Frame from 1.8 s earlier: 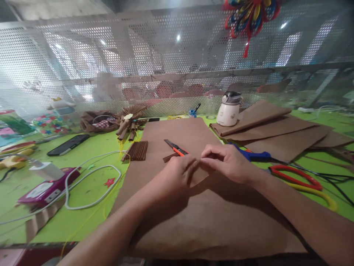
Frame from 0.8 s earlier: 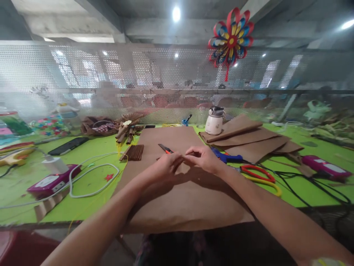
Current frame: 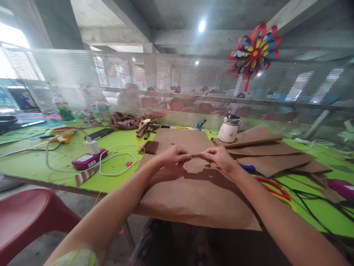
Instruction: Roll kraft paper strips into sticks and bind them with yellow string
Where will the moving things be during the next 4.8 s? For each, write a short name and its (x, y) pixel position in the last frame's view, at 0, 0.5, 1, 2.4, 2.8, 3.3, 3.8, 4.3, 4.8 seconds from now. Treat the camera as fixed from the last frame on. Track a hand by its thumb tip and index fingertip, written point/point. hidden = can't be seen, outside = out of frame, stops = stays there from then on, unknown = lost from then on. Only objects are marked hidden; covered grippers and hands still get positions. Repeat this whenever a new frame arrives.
left hand: (192, 157)/(185, 164) (191, 156)/(187, 162) (193, 158)/(193, 160) (193, 159)/(192, 163) (194, 159)/(192, 164) (195, 160)/(192, 166) (191, 154)/(189, 160) stops
right hand: (201, 154)/(203, 159) (198, 157)/(198, 158) (199, 156)/(201, 160) (196, 159)/(199, 162) (196, 159)/(199, 161) (196, 159)/(200, 162) (203, 151)/(202, 149) (199, 154)/(201, 158) (205, 147)/(203, 152)

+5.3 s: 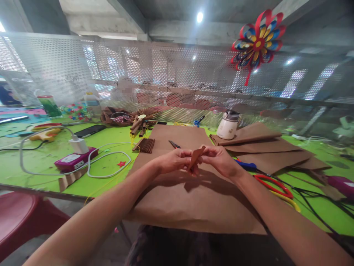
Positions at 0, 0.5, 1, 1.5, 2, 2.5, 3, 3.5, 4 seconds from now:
left hand: (198, 162)/(200, 167) (195, 158)/(194, 157) (192, 154)/(190, 153) (193, 154)/(195, 152) (193, 151)/(192, 154) (192, 147)/(195, 153) (196, 155)/(196, 163) (197, 158)/(198, 164) (195, 157)/(190, 167)

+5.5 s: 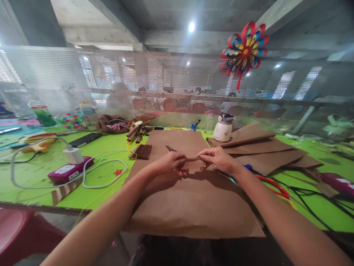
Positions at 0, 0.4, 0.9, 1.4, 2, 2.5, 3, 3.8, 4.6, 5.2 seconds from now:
left hand: (189, 161)/(185, 167) (190, 161)/(191, 165) (187, 149)/(190, 157) (188, 158)/(188, 158) (189, 157)/(189, 167) (193, 161)/(192, 169) (192, 161)/(190, 170) (193, 161)/(192, 166) (188, 157)/(185, 163) (189, 161)/(189, 164)
right hand: (201, 158)/(196, 158) (198, 165)/(191, 157) (193, 163)/(191, 168) (196, 159)/(193, 156) (194, 164)/(191, 161) (194, 165)/(190, 161) (193, 161)/(194, 164) (194, 159)/(196, 160) (199, 154)/(200, 157) (199, 165)/(193, 157)

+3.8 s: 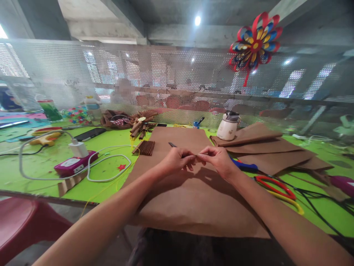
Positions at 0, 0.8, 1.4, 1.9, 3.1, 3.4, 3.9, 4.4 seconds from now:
left hand: (196, 158)/(195, 164) (191, 154)/(188, 161) (192, 159)/(192, 161) (193, 153)/(194, 159) (194, 156)/(193, 158) (194, 157)/(193, 158) stops
right hand: (198, 156)/(199, 158) (202, 151)/(203, 155) (203, 163)/(197, 155) (197, 165)/(195, 166) (198, 159)/(195, 154) (198, 159)/(196, 156) stops

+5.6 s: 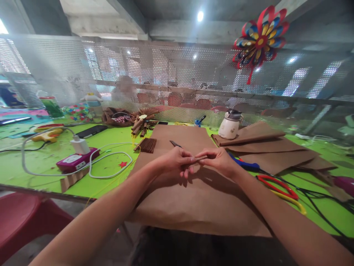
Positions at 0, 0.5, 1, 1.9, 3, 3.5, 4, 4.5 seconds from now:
left hand: (200, 160)/(198, 168) (201, 160)/(200, 166) (196, 160)/(196, 165) (197, 156)/(196, 161) (196, 160)/(193, 166) (194, 153)/(192, 159) (200, 163)/(201, 170) (198, 162)/(196, 162)
right hand: (198, 163)/(195, 160) (198, 157)/(199, 162) (199, 157)/(200, 161) (201, 155)/(200, 158) (198, 158)/(202, 165) (206, 149)/(206, 156) (203, 159)/(200, 162) (198, 160)/(198, 167)

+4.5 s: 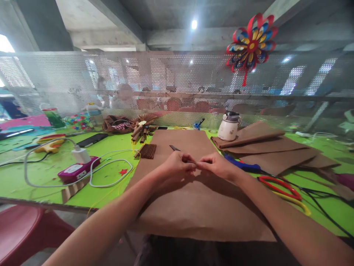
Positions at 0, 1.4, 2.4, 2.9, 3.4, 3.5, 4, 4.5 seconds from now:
right hand: (197, 164)/(198, 171) (199, 164)/(196, 161) (203, 162)/(199, 157) (199, 156)/(203, 164) (199, 157)/(202, 163) (198, 159)/(200, 162) stops

